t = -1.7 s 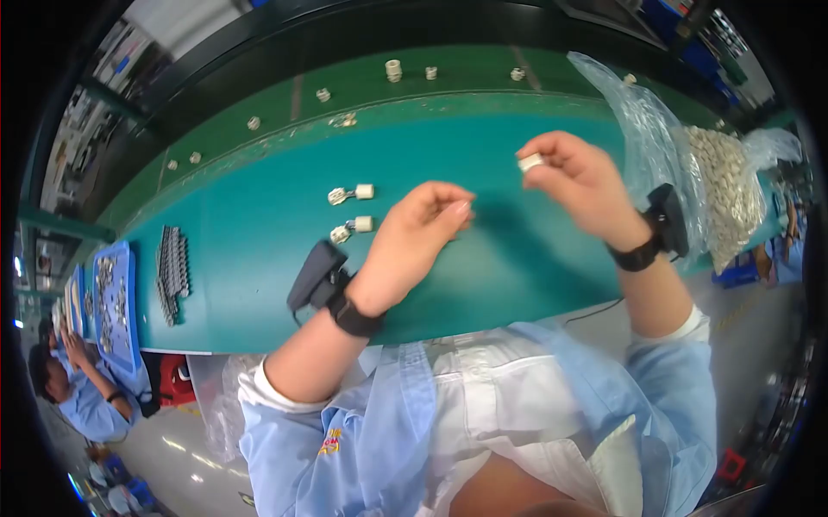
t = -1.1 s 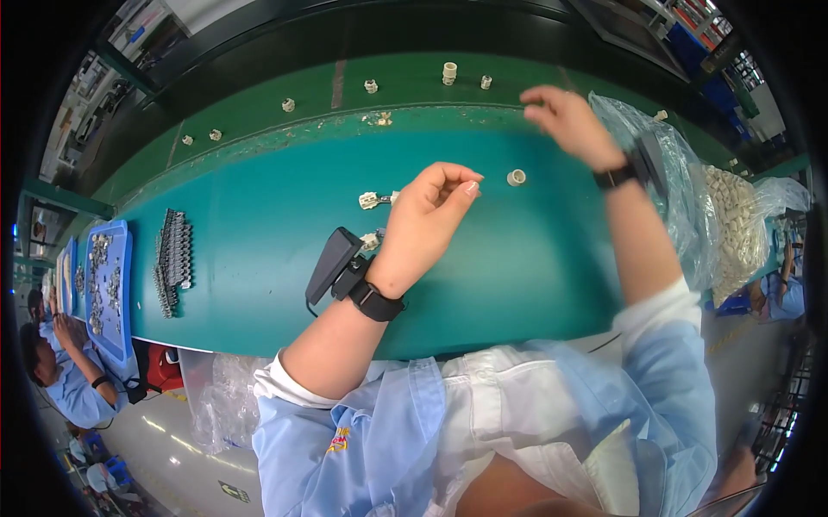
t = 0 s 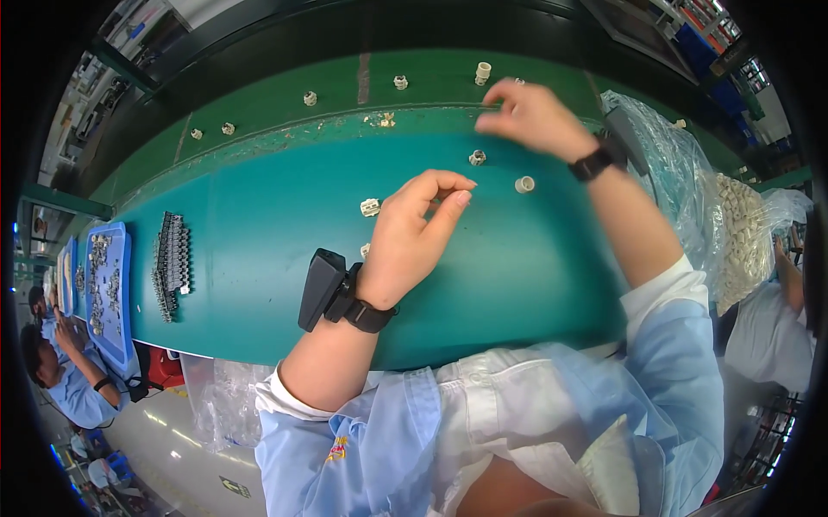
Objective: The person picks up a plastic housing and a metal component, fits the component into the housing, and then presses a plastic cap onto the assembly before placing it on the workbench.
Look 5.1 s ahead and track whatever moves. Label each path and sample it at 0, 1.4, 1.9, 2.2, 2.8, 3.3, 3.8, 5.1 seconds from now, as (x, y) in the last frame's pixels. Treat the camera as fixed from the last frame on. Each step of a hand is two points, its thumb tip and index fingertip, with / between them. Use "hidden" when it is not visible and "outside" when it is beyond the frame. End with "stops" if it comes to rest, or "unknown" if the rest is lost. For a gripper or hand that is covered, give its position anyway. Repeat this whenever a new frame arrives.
cream plastic cap: (524, 185) (524, 185) (524, 185) (524, 185) (524, 185) (535, 182) (548, 179) (552, 247)
plastic housing with metal insert: (520, 83) (473, 160) stops
plastic housing with metal insert: (400, 81) (400, 81) (400, 81) (442, 84) (435, 222) (414, 234) (464, 252) (553, 272)
right hand: (490, 123)/(498, 104) (473, 176)/(467, 153) (455, 86)/(462, 76) (452, 85)/(459, 76) (485, 232)/(472, 204) (514, 194)/(513, 162) (550, 187)/(524, 169) (552, 268)/(565, 240)

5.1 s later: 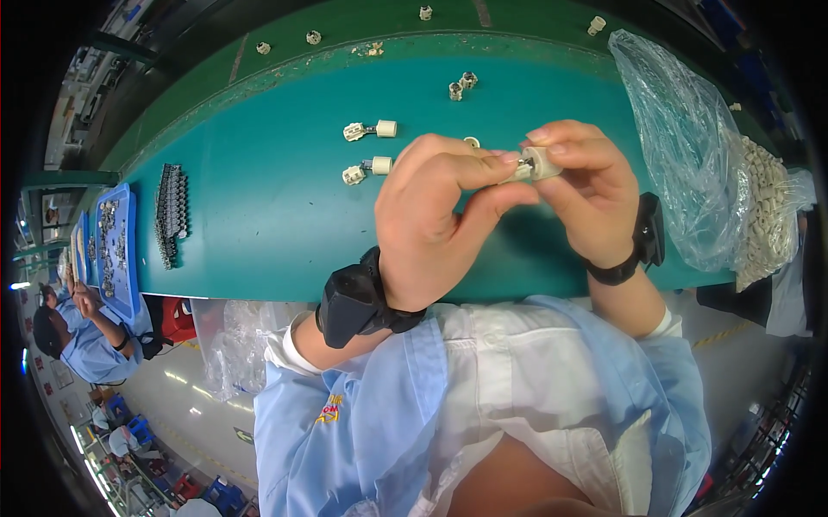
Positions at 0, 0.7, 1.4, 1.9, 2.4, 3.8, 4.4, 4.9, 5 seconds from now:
cream plastic cap: (541, 162) (538, 175) (535, 171) (533, 178) (537, 186) (530, 194) (526, 196) (526, 187) (526, 188)
plastic housing with metal insert: (520, 167) (516, 179) (507, 172) (505, 181) (505, 189) (490, 196) (492, 201) (499, 192) (498, 193)
left hand: (517, 195)/(500, 169) (516, 205)/(494, 174) (498, 178)/(484, 152) (497, 196)/(486, 177) (503, 207)/(492, 189) (485, 207)/(476, 208) (484, 218)/(481, 215) (492, 210)/(486, 199) (493, 214)/(486, 200)
right hand: (542, 187)/(554, 150) (539, 192)/(544, 165) (536, 196)/(536, 151) (533, 202)/(529, 156) (533, 211)/(537, 172) (529, 219)/(530, 172) (527, 221)/(521, 174) (528, 212)/(518, 165) (528, 213)/(518, 167)

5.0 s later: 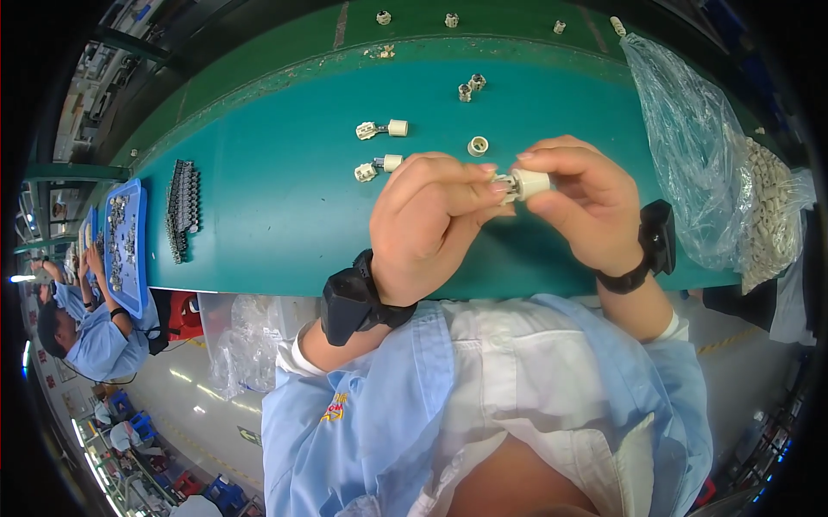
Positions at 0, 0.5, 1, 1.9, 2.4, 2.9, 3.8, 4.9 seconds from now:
cream plastic cap: (533, 184) (525, 167) (575, 59) (670, 48) stops
plastic housing with metal insert: (506, 187) (500, 178) (541, 58) (664, 49) stops
capped cream socket assembly: (618, 26) (618, 26) (618, 26) (631, 25) (632, 25) (652, 37) (664, 45) hidden
left hand: (501, 208)/(494, 194) (500, 195)/(487, 175) (477, 149)/(457, 111) (441, 155)/(438, 146) (443, 158)/(440, 150) (446, 163)/(443, 154) (452, 162)/(452, 155) (455, 163)/(454, 153)
right hand: (534, 207)/(524, 162) (518, 183)/(497, 154) (557, 71)/(551, 55) (631, 33)/(634, 26) (632, 32)/(631, 24) (644, 41)/(648, 33) (660, 42)/(663, 36) (642, 55)/(643, 46)

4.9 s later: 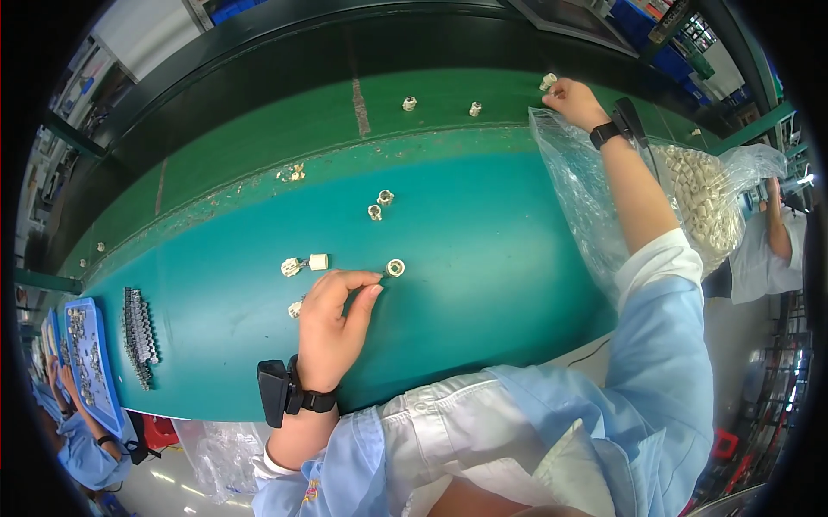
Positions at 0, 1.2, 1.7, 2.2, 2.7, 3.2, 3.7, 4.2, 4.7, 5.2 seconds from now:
plastic housing with metal insert: hidden hidden hidden hidden (482, 251) (434, 275) (446, 282) hidden hidden hidden
plastic housing with metal insert: (475, 109) hidden (437, 203) (433, 214) stops
plastic housing with metal insert: (409, 103) (409, 170) (412, 217) stops
empty clear plastic bag: (582, 187) (582, 187) (582, 187) (582, 187) (582, 187) (582, 187) (612, 218) (452, 260) outside (205, 451)
left hand: (375, 290)/(372, 281) (362, 287)/(357, 279) (348, 275)/(342, 264) (353, 274)/(347, 264) (451, 326)/(444, 308) (455, 330)/(451, 311) (496, 320)/(503, 299) (419, 369)/(428, 326) outside (208, 445)/(209, 440)
right hand: (547, 100)/(547, 90) (420, 176)/(419, 159) (432, 222)/(431, 197) (440, 214)/(441, 182) (467, 217)/(419, 231) (572, 246)/(579, 217) (646, 253)/(648, 235) (579, 345)/(578, 299) (610, 236)/(597, 220) (632, 238)/(625, 218)

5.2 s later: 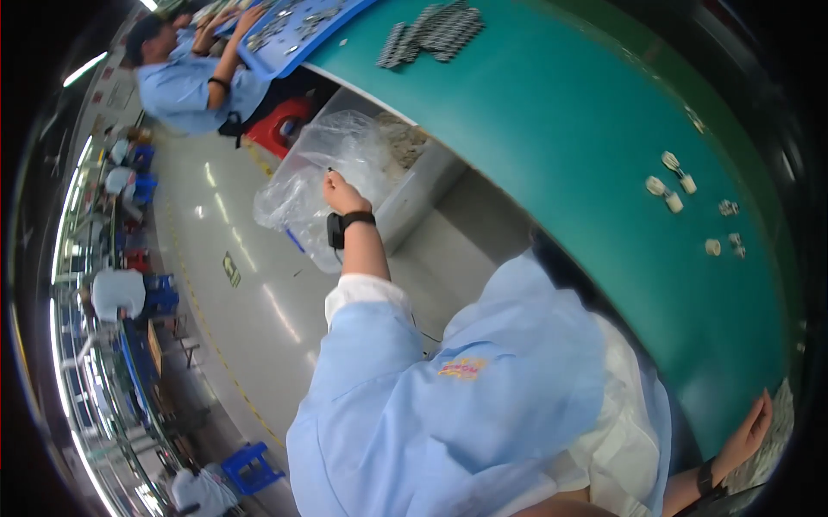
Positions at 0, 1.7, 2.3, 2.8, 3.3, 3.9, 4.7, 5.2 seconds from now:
cream plastic cap: hidden hidden hidden hidden hidden hidden (763, 337) (755, 392)
plastic housing with metal insert: hidden (688, 331) (687, 343) (687, 341) (686, 336) (693, 331) (699, 326) (721, 347)
clear bag of cream caps: hidden (760, 414) (758, 411) (754, 398) stops
left hand: (331, 173)/(336, 172) (687, 336)/(693, 325) (685, 349)/(691, 337) (687, 349)/(691, 335) (684, 343)/(691, 332) (691, 338)/(698, 324) (698, 327)/(701, 317) (720, 347)/(723, 336)
right hand: (760, 403)/(765, 391) (737, 419)/(746, 417) (723, 456)/(732, 479) (741, 451)/(743, 475) (732, 395)/(748, 382) (758, 368)/(769, 357) (758, 344)/(766, 334) (756, 409)/(767, 367)

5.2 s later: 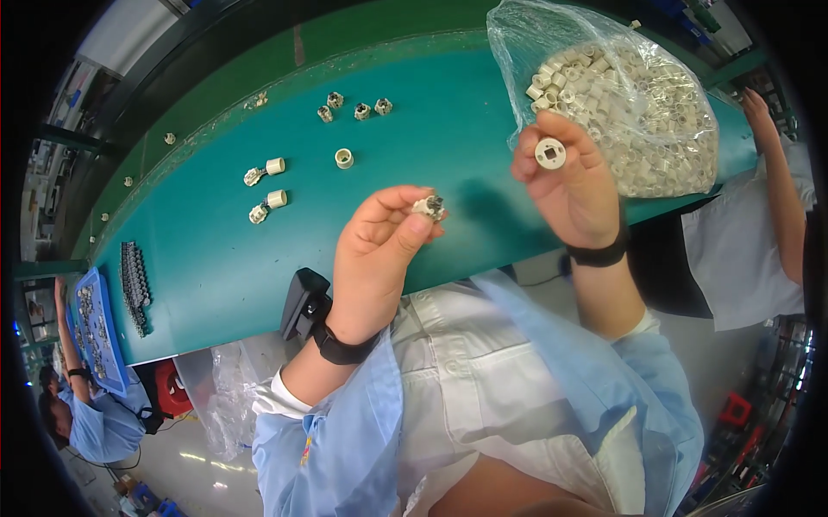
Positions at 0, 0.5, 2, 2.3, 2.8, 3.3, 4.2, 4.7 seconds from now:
cream plastic cap: (550, 154) (534, 176) (494, 183) (494, 182) (490, 196) (489, 197) (473, 201) (468, 186)
plastic housing with metal insert: (430, 207) (465, 210) (452, 190) (454, 198) (455, 200) (464, 202) (444, 208) (442, 196)
left hand: (419, 216)/(424, 193) (465, 226)/(457, 188) (422, 193)/(450, 177) (437, 208)/(440, 180) (447, 221)/(433, 197) (444, 224)/(445, 205) (445, 224)/(435, 202) (436, 214)/(427, 189)
right hand: (575, 162)/(530, 114) (566, 180)/(519, 145) (520, 188)/(481, 158) (519, 190)/(483, 155) (507, 206)/(482, 170) (507, 210)/(481, 170) (476, 215)/(464, 181) (475, 190)/(453, 168)

